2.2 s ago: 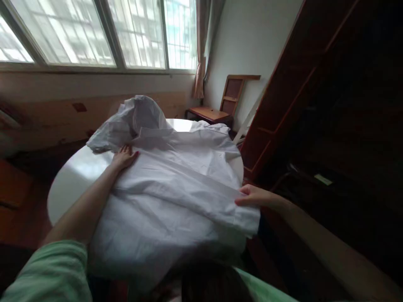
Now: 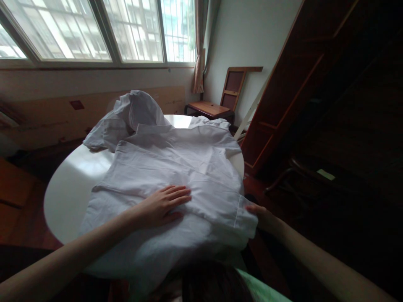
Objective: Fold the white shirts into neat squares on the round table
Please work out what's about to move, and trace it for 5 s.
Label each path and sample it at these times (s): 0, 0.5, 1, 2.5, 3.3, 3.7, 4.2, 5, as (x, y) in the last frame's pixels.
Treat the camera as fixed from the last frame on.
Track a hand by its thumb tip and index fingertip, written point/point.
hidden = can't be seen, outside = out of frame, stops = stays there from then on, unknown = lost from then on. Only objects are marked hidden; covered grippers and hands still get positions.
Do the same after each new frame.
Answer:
left hand: (181, 215)/(193, 199) (180, 215)/(193, 199) (180, 215)/(193, 199) (94, 186)/(93, 185) (126, 164)/(124, 155) (128, 153)/(120, 148) (113, 138)/(110, 139) (156, 148)/(149, 138)
right hand: (246, 208)/(238, 211) (253, 208)/(250, 211) (250, 204)/(255, 207) (250, 210)/(254, 211) (248, 211)/(254, 210) (248, 212)/(251, 208) (240, 211)/(236, 207) (229, 175)/(229, 175)

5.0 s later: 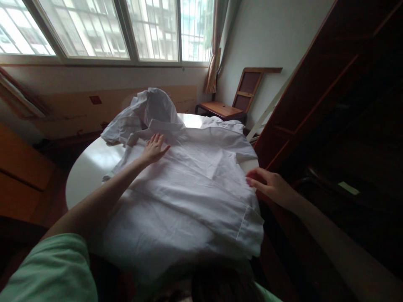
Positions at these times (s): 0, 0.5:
left hand: (169, 147)/(163, 137) (172, 154)/(166, 146)
right hand: (244, 182)/(243, 181) (201, 164)/(202, 155)

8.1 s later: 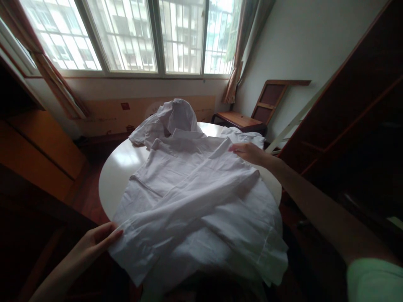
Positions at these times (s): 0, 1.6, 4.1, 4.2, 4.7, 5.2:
left hand: (129, 233)/(121, 240) (121, 222)/(118, 223) (116, 232)/(115, 239) (116, 235)/(114, 244) stops
right hand: (234, 154)/(227, 154) (257, 172)/(253, 173) (226, 141)/(226, 141) (226, 141)/(227, 140) (224, 140)/(226, 139) (228, 139)/(227, 140)

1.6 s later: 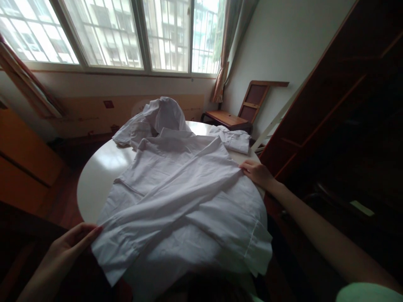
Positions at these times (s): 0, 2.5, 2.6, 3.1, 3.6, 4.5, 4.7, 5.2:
left hand: (103, 231)/(101, 232) (98, 243)/(97, 249) (98, 246)/(96, 255) (98, 247)/(93, 257) (100, 245)/(95, 256) (102, 210)/(103, 215) (173, 170)/(167, 171) (220, 137)/(217, 138)
right hand: (243, 169)/(240, 170) (214, 140)/(214, 139) (214, 139)/(215, 139) (213, 139)/(215, 138) (216, 138)/(215, 139) (228, 158)/(233, 162) (230, 160)/(232, 163) (239, 173)/(238, 164)

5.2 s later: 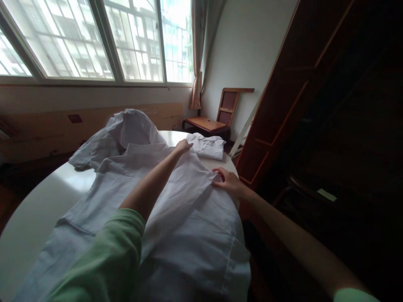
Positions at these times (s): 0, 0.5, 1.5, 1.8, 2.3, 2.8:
left hand: (192, 146)/(189, 147) (192, 146)/(191, 148) (189, 155)/(188, 155) (188, 154)/(186, 155) (191, 158)/(187, 158) (186, 161)/(184, 161)
right hand: (212, 184)/(211, 173) (217, 176)/(214, 179) (202, 160)/(202, 165) (198, 165)/(202, 168) (197, 164)/(199, 167) (194, 160)/(198, 167)

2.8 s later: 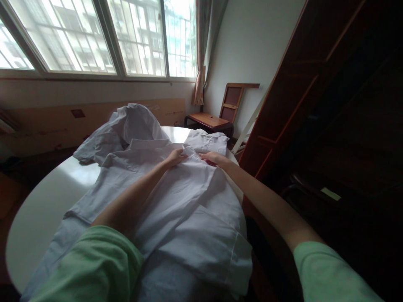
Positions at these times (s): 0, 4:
left hand: (190, 157)/(187, 157) outside
right hand: (197, 156)/(201, 163) (219, 174)/(218, 175)

